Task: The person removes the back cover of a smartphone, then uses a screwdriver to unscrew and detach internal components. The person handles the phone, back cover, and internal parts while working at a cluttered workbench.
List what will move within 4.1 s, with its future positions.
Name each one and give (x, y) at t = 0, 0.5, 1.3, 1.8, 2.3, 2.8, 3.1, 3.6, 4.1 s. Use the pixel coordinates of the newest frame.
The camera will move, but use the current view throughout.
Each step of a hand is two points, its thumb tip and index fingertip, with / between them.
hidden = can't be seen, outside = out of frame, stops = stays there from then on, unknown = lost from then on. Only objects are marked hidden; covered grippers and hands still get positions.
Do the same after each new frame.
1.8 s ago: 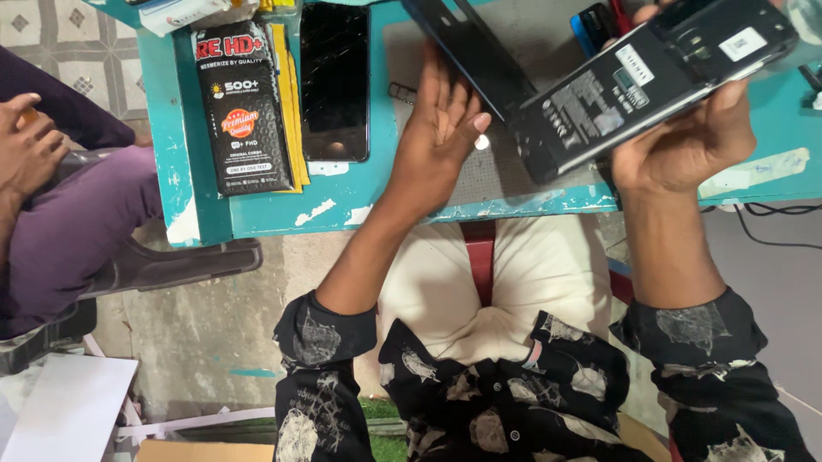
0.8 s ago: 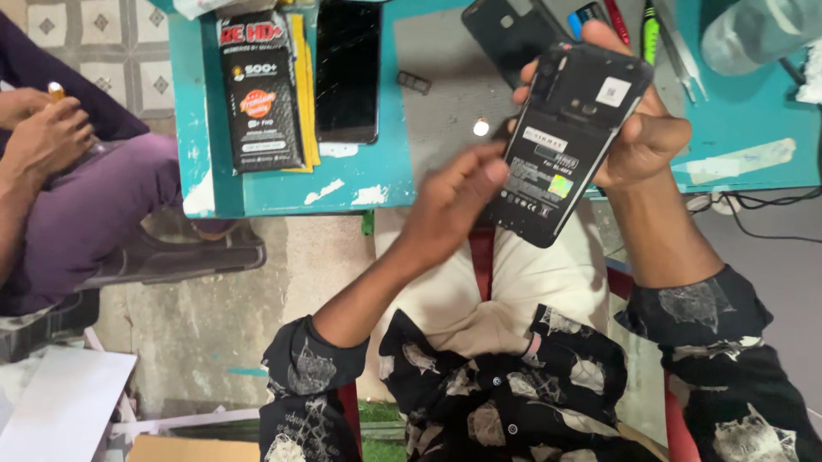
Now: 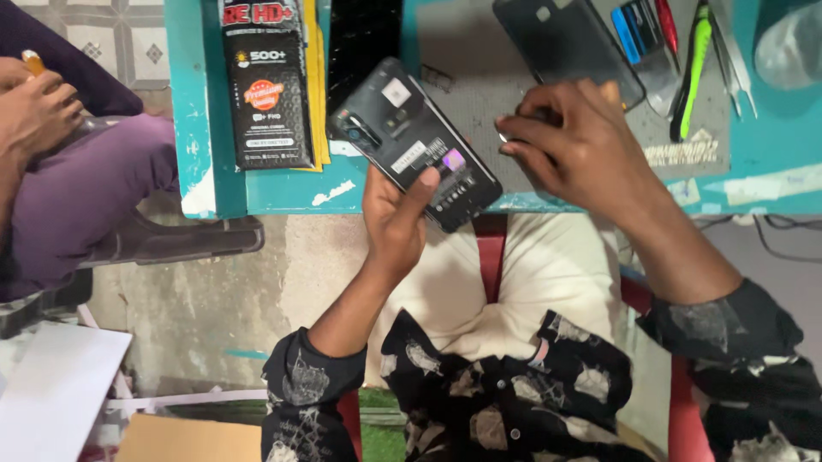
smartphone with exposed battery: (416, 145) (478, 155) (517, 174) (516, 182) (512, 185) (523, 187) (527, 190) (530, 194) (528, 202)
small blue fingerprint sensor: (503, 136) (508, 143) (516, 156) (510, 161) (511, 170) hidden hidden hidden hidden
left hand: (434, 171)/(418, 131) (468, 163)/(483, 148) (502, 171)/(513, 150) (500, 180)/(513, 159) (504, 176)/(507, 160) (517, 196)/(513, 175) (520, 210)/(504, 185) (522, 217)/(506, 192) (522, 223)/(506, 192)
right hand: (508, 152)/(506, 126) (540, 122)/(561, 111) (538, 174)/(516, 162) (539, 175)/(520, 166) (526, 177)/(554, 105) (541, 182)/(544, 155) (540, 195)/(543, 172) (545, 198)/(545, 175) (541, 206)/(539, 184)

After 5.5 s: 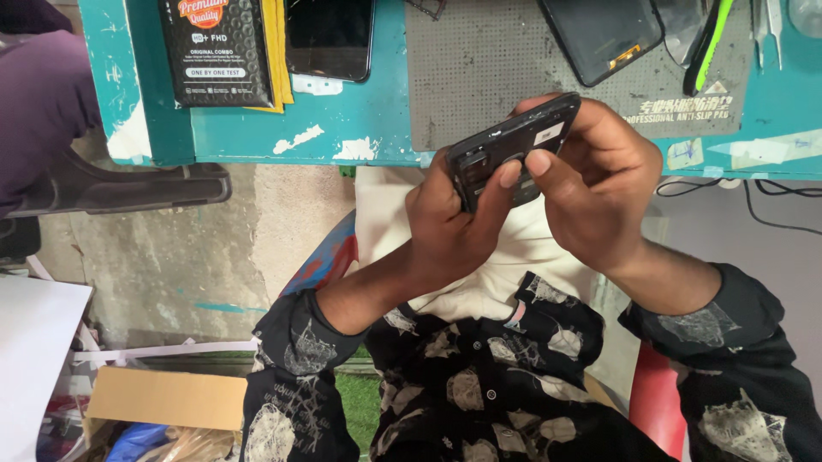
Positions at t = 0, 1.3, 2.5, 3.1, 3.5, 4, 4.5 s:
smartphone with exposed battery: (512, 160) (505, 156) (504, 169) (520, 189) (517, 191) (492, 205) (489, 201)
small blue fingerprint sensor: hidden hidden (511, 154) (534, 144) (527, 138) (502, 138) (501, 132)
left hand: (510, 170)/(496, 148) (501, 167)/(489, 147) (482, 174)/(498, 151) (483, 179)/(517, 145) (452, 138)/(511, 163) (433, 118)/(543, 143) (433, 119)/(537, 145)
right hand: (534, 155)/(533, 121) (523, 151)/(524, 126) (529, 155)/(575, 57) (550, 145)/(581, 50) (553, 147)/(578, 56) (542, 171)/(572, 67) (541, 171)/(568, 70)

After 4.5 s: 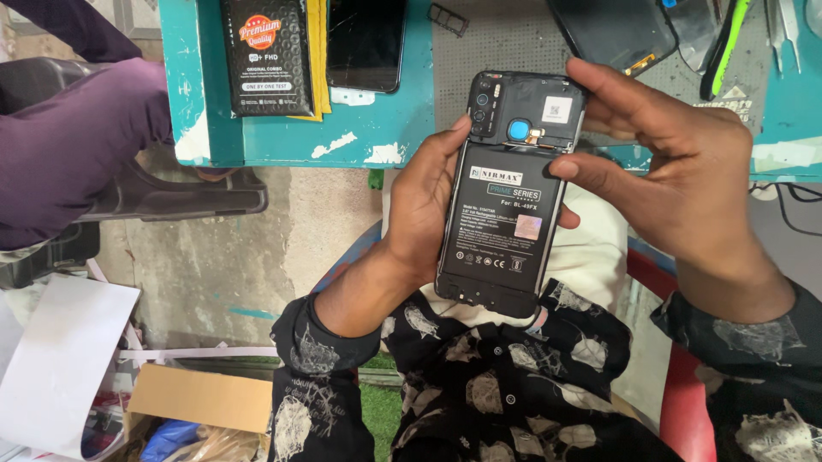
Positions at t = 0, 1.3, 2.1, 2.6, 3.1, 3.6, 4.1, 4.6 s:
smartphone with exposed battery: (507, 194) (503, 149) (785, 44) (792, 31) (613, 54) (632, 36) (560, 71) (569, 71)
dark phone back cover: (611, 26) (611, 26) (587, 19) (512, 15) (366, 24) (367, 21) (364, 4) (367, 8)
small blue fingerprint sensor: (518, 130) (504, 109) hidden hidden (583, 31) (596, 17) (524, 63) (526, 66)
left hand: (455, 120)/(551, 141) (447, 131)/(510, 113) (536, 44)/(553, 22) (432, 42)/(457, 7) (330, 20)/(323, 8) (317, 43)/outside (397, 83)/(366, 29) (396, 88)/(383, 85)
right hand: (556, 165)/(578, 70) (547, 197)/(583, 56) (693, 117)/outside (701, 111)/outside (622, 131)/outside (642, 106)/outside (584, 133)/outside (579, 126)/outside

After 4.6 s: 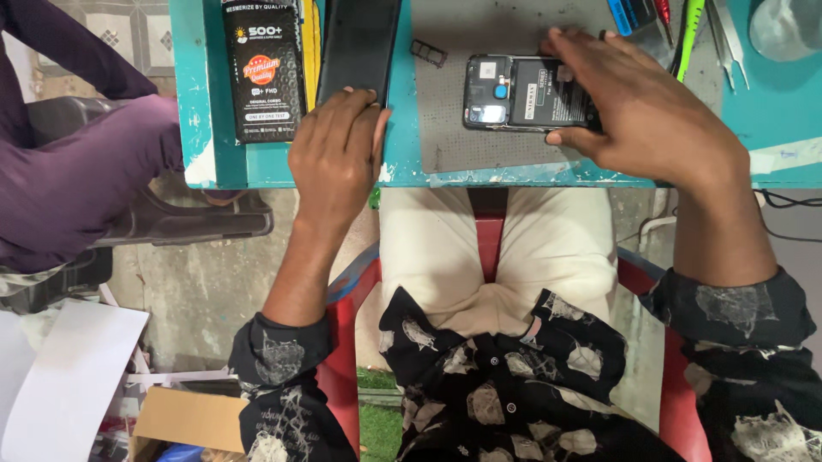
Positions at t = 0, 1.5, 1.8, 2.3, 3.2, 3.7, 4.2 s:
dark phone back cover: (358, 45) (536, 53) (465, 77) (352, 70) (376, 66) (387, 49) (387, 49)
cracked black phone screen: hidden (355, 25) (269, 41) (254, 21) (264, 49) stops
red screwdriver: (663, 13) (663, 13) (663, 13) (663, 13) hidden hidden outside
left hand: (387, 112)/(375, 109) (373, 51)/(315, 1) (298, 74)/(232, 30) (292, 70)/(241, 45) (413, 149)/(401, 119) (491, 131)/(445, 34) (509, 128)/(475, 45)
right hand: (552, 142)/(558, 28) (599, 86)/(584, 56) (516, 111)/(495, 80) (392, 117)/(371, 86) (583, 50)/(581, 19) unknown

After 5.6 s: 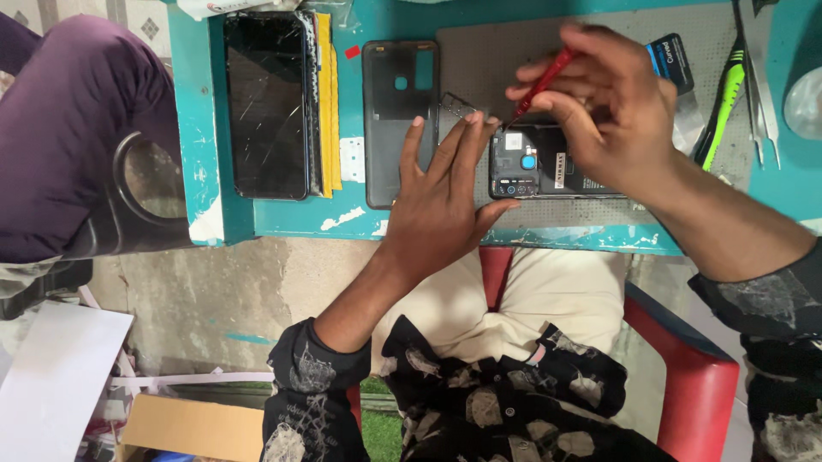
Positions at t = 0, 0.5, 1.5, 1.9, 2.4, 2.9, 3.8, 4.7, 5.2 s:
red screwdriver: (543, 81) (558, 69) (544, 110) (536, 122) (517, 139) (506, 148) (504, 148) (517, 133) (511, 135)
left hand: (515, 207)/(481, 128) (514, 206)/(478, 125) (517, 207)/(473, 123) (517, 210)/(472, 125) (517, 211)/(469, 123) (518, 210)/(471, 121) (515, 209)/(467, 122) (516, 209)/(469, 116) (520, 209)/(459, 111)
right hand: (544, 95)/(571, 35) (559, 84)/(600, 27) (543, 121)/(567, 65) (529, 143)/(545, 93) (519, 148)/(522, 121) (506, 159)/(506, 131) (516, 146)/(506, 130) (507, 156)/(527, 104) (513, 146)/(512, 101)

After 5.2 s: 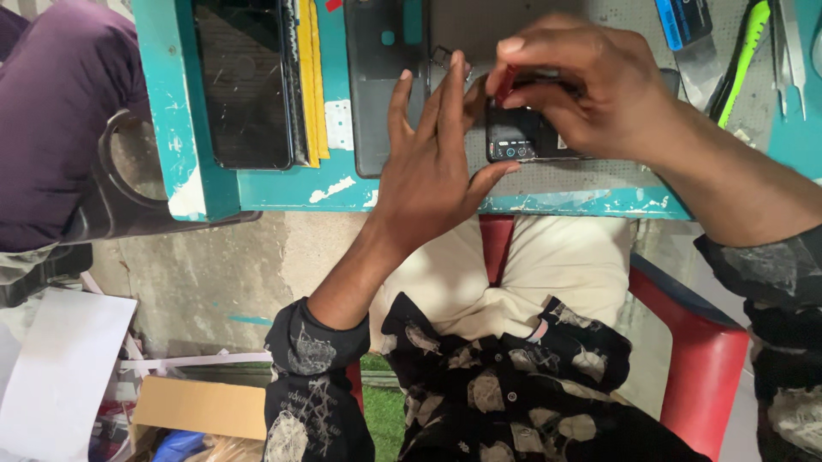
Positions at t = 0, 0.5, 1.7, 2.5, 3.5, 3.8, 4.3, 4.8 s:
red screwdriver: (505, 82) (499, 92) (553, 26) (579, 26) (575, 25) (574, 26) (575, 35) (574, 36)
left hand: (519, 173)/(450, 65) (525, 175)/(437, 58) (524, 172)/(452, 63) (520, 174)/(458, 55) (518, 172)/(466, 60) (523, 172)/(477, 62) stops
right hand: (510, 102)/(507, 45) (504, 124)/(510, 67) (555, 52)/(570, 13) (585, 48)/outside (587, 41)/(583, 24) (588, 39)/(581, 29) (585, 52)/(580, 33) (586, 54)/(582, 38)

